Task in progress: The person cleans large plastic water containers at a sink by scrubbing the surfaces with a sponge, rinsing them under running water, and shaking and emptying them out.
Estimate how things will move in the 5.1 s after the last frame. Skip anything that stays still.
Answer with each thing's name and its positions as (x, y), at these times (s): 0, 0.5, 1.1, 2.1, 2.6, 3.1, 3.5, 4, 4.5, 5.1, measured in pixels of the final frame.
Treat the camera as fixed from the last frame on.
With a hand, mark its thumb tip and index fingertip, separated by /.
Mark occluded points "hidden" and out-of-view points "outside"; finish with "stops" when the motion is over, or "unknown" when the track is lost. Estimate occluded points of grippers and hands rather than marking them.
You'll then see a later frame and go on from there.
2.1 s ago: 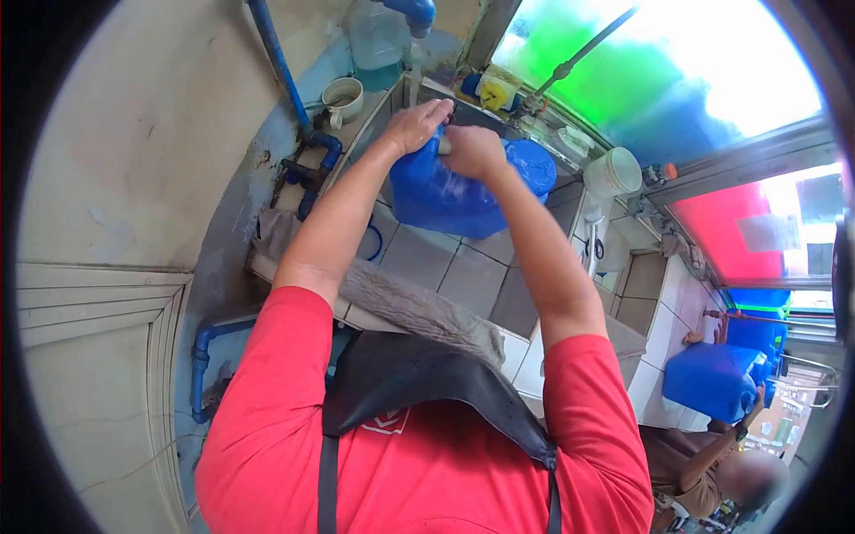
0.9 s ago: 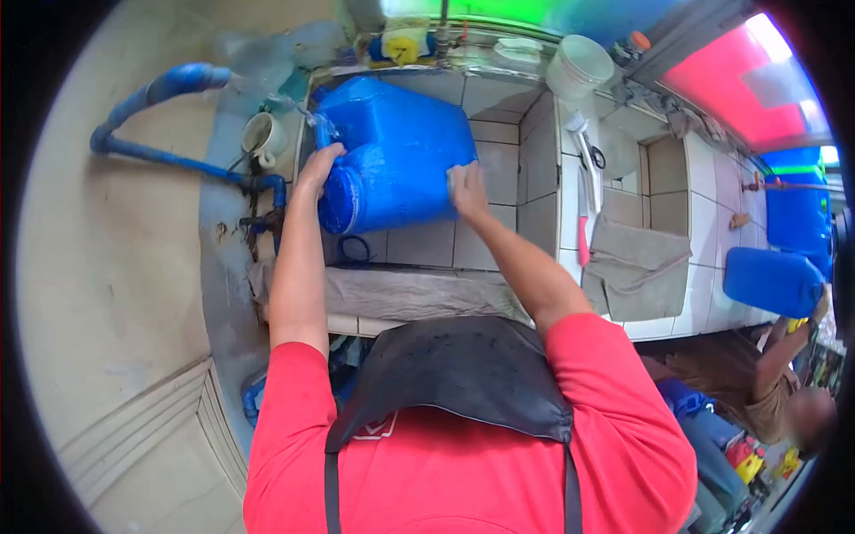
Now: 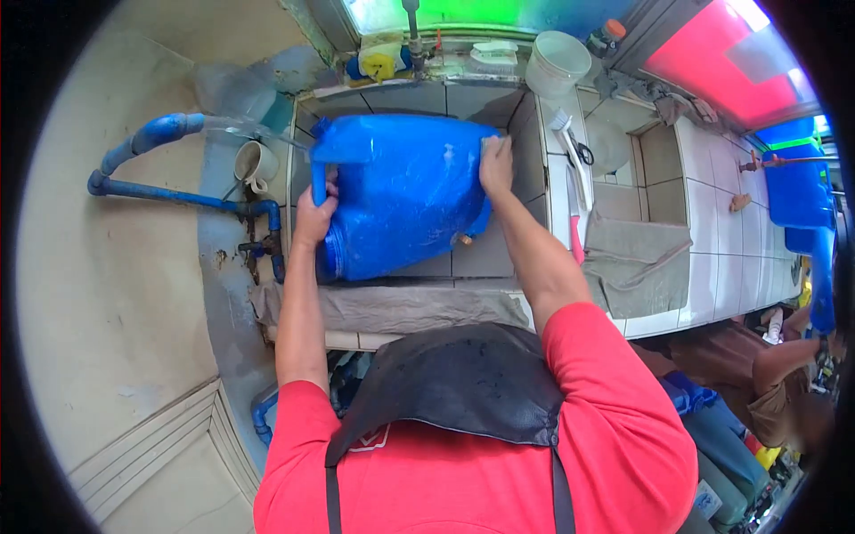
blue plastic water container: (398, 194) (400, 198) (380, 176) (373, 176) (365, 165) (391, 182) (393, 169) (416, 196) (416, 179) (413, 205)
yellowish sponge: (489, 147) (507, 146) (463, 135) (358, 145) (252, 147) (467, 191) (452, 184) (471, 130) (514, 186) (490, 130)
large round blue cap: (329, 254) (326, 264) (296, 189) (323, 124) (327, 103) (314, 151) (322, 130) (339, 155) (333, 201) (367, 263)
left hand: (335, 194)/(334, 188) (329, 211)/(329, 206) (364, 151)/(368, 138) (307, 123)/(300, 117) (380, 150)/(370, 134) (336, 192)/(342, 192) (343, 178)/(343, 174) (351, 215)/(350, 201) (342, 225)/(343, 201) (347, 251)/(353, 241)
right hand: (474, 140)/(490, 130) (502, 131)/(488, 138) (466, 117)/(455, 113) (355, 155)/(373, 142) (267, 153)/(271, 145) (458, 182)/(464, 178) (447, 179)/(460, 168) (473, 128)/(484, 115) (531, 165)/(511, 157) (505, 102)/(501, 118)

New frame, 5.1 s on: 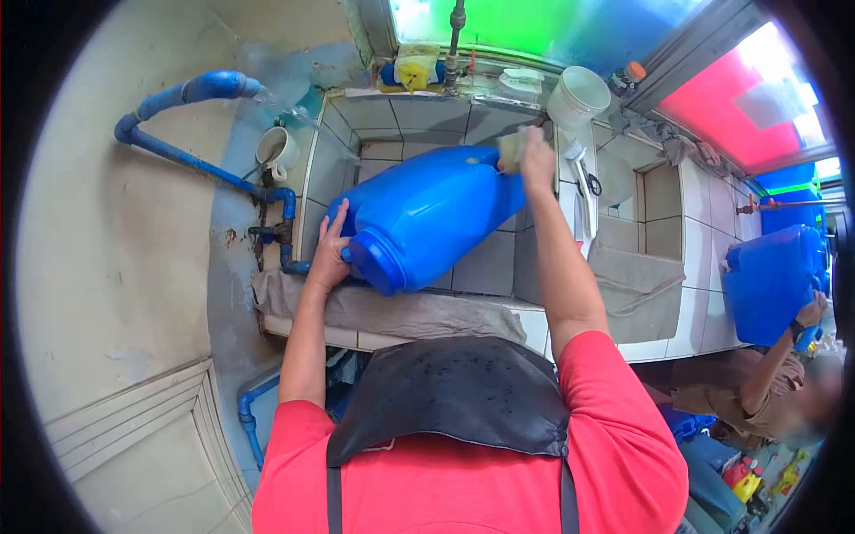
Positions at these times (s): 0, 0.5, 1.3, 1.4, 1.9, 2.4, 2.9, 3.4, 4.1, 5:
blue plastic water container: (427, 214) (432, 206) (406, 171) (409, 166) (393, 180) (418, 176) (386, 183) (393, 187) (370, 213) (436, 171)
large round blue cap: (375, 264) (374, 247) (452, 150) (454, 140) (461, 127) (468, 142) (461, 141) (455, 143) (337, 156) (385, 164)
left hand: (357, 250)/(365, 241) (359, 231)/(363, 226) (351, 136)/(346, 111) (350, 136)/(342, 113) (366, 133)/(359, 110) (377, 133)/(365, 118) (346, 136)/(352, 122) (345, 156)/(339, 143) (405, 246)/(380, 220) (394, 148)/(353, 135)
right hand: (527, 127)/(520, 142) (506, 159)/(517, 159) (488, 67)/(504, 64) (401, 104)/(410, 97) (285, 113)/(309, 120) (369, 208)/(379, 144) (372, 204)/(369, 142) (353, 163)/(372, 125) (311, 116)/(314, 118) (575, 249)/(582, 237)

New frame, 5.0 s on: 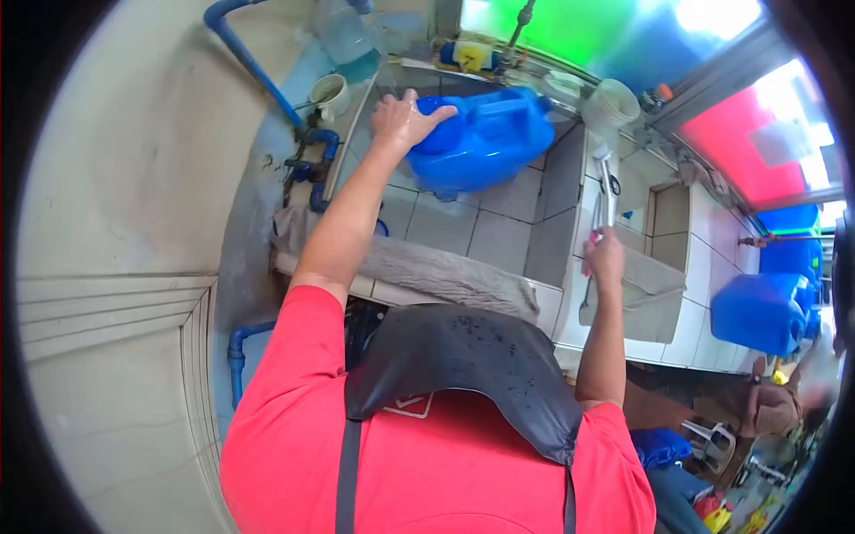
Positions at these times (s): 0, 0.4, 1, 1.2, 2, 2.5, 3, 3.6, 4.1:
knife with pink handle: (596, 230) (555, 177) (463, 141) (464, 140) (468, 157) (469, 147) (477, 145) (483, 112) (487, 92)
large round blue cap: (436, 124) (448, 131) (449, 129) (450, 130) (454, 132) (453, 130) (455, 133) stops
left hand: (449, 110)/(410, 94) (432, 99)/(437, 102) (429, 99)/(436, 103) (430, 99)/(436, 102) (432, 103)/(439, 106) (432, 100)/(437, 102) (433, 105)/(440, 108) (466, 119)/(457, 116) (470, 129)/(463, 122)
right hand: (591, 240)/(598, 231) (568, 198)/(568, 180) (489, 161)/(491, 155) (484, 162)/(484, 151) (489, 186)/(486, 157) (482, 181)/(483, 148) (490, 172)/(494, 150) (481, 97)/(492, 86) (480, 100)/(492, 104)

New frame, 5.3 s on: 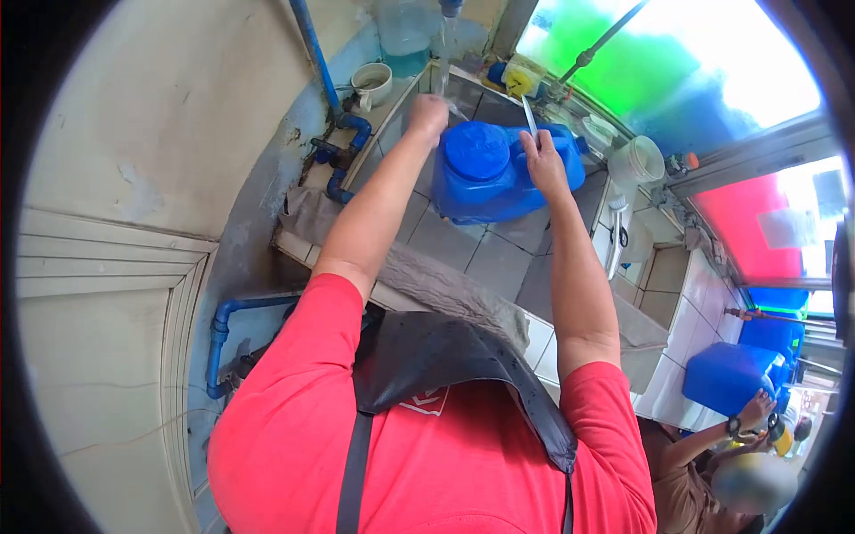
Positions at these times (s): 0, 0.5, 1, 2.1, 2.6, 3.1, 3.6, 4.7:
blue plastic water container: (505, 174) (505, 174) (499, 164) (477, 159) (466, 165) (468, 167) (467, 180) (460, 171)
knife with pink handle: (532, 127) (531, 125) (605, 259) (592, 287) stops
large round blue cap: (476, 150) (479, 152) (479, 114) (451, 96) (424, 104) (437, 98) (453, 75) (613, 318)
left hand: (434, 97)/(436, 103) (477, 128)/(463, 99) (476, 133)/(494, 99) (463, 81)/(431, 76) (464, 92)/(430, 77) (464, 115)/(459, 75) (437, 43)/(459, 46) (463, 110)/(452, 75)
right hand: (522, 134)/(531, 144) (523, 135)/(532, 140) (597, 262)/(605, 253) (470, 147)/(485, 159) (453, 154)/(468, 166) (439, 153)/(454, 169) (485, 87)/(485, 93) (628, 314)/(638, 309)

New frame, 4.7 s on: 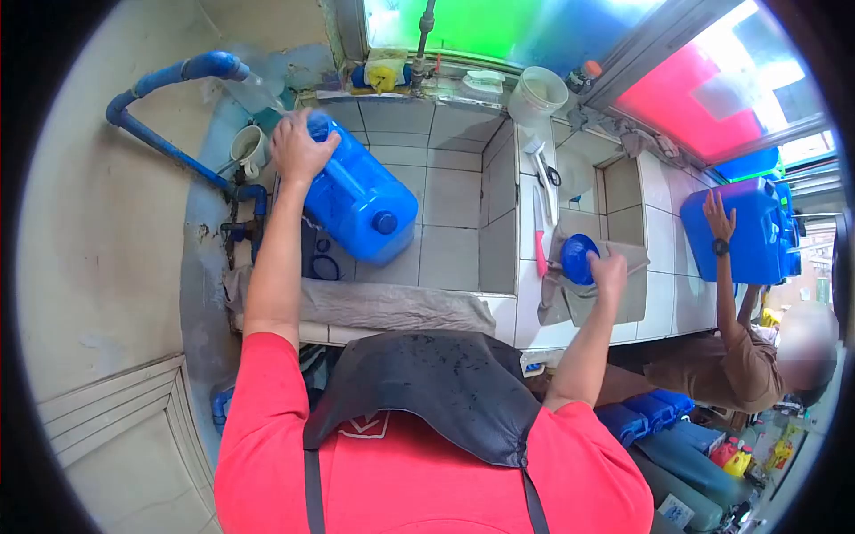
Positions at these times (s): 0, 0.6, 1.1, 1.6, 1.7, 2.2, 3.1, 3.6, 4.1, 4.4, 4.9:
blue plastic water container: (354, 194) (332, 193) (326, 196) (329, 198) (328, 201) (327, 199) (329, 196) (330, 181) (344, 181) (353, 183) (424, 107)
white long-handled brush: (545, 180) (498, 141) (355, 132) (303, 103) (280, 123) (323, 107) (298, 102) (471, 123) (541, 172) (541, 185) (541, 185)
left hand: (333, 134)/(309, 106) (340, 165)/(281, 165) (338, 165)/(282, 167) (344, 162)/(285, 168) (345, 161)/(286, 165) (344, 161)/(286, 165) (343, 160)/(286, 164) (332, 155)/(307, 138) (354, 123)/(334, 128) (361, 124)/(344, 135) (260, 180)/(264, 146)
right hand: (593, 249)/(602, 240) (508, 159)/(508, 149) (365, 134)/(363, 130) (314, 108)/(316, 106) (294, 118)/(295, 115) (329, 103)/(332, 99) (315, 104)/(319, 95) (485, 134)/(486, 126) (544, 182)/(550, 184) (483, 201)/(477, 215) (597, 115)/(555, 103)

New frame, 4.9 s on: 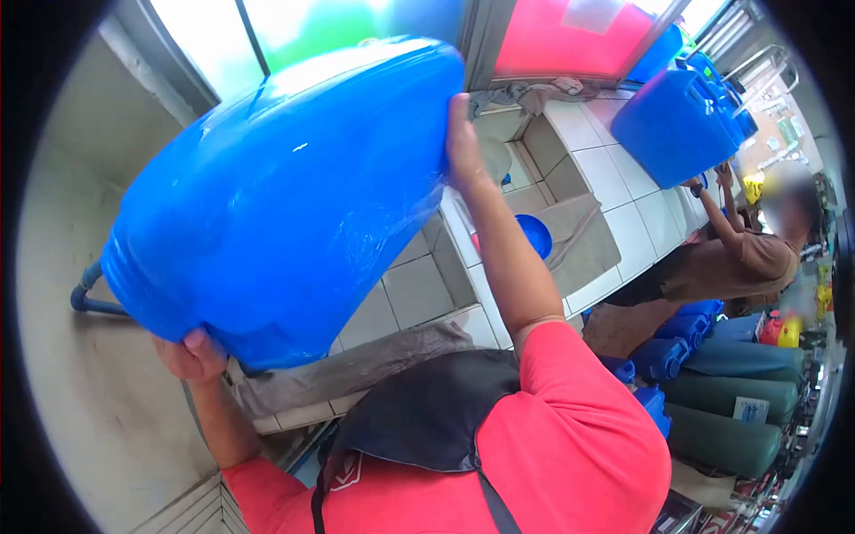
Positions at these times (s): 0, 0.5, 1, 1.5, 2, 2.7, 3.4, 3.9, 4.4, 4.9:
blue plastic water container: (287, 200) (331, 260) (307, 242) (280, 209) (295, 265) (319, 231) (316, 223) (316, 222) (320, 231) (329, 242)
blue plastic seal strips: (310, 347) (310, 347) (310, 347) (310, 347) (310, 347) (310, 347) (335, 333) (336, 321) (303, 306) (299, 479)
left hand: (197, 323)/(191, 293) (225, 264)/(238, 270) (257, 293)/(277, 272) (212, 267)/(234, 247) (288, 213)/(287, 212) (249, 238)/(250, 233) (325, 314)/(325, 314) (331, 301)/(332, 301) (290, 300)/(287, 297) (283, 457)/(282, 453)
right hand: (457, 105)/(423, 112) (418, 166)/(414, 186) (356, 76)/(356, 104) (426, 41)/(377, 70) (380, 249)/(390, 250) (318, 211)/(320, 193) (321, 205)/(322, 187) (322, 206)/(323, 187) (320, 206)/(324, 186) (323, 201)/(329, 175)

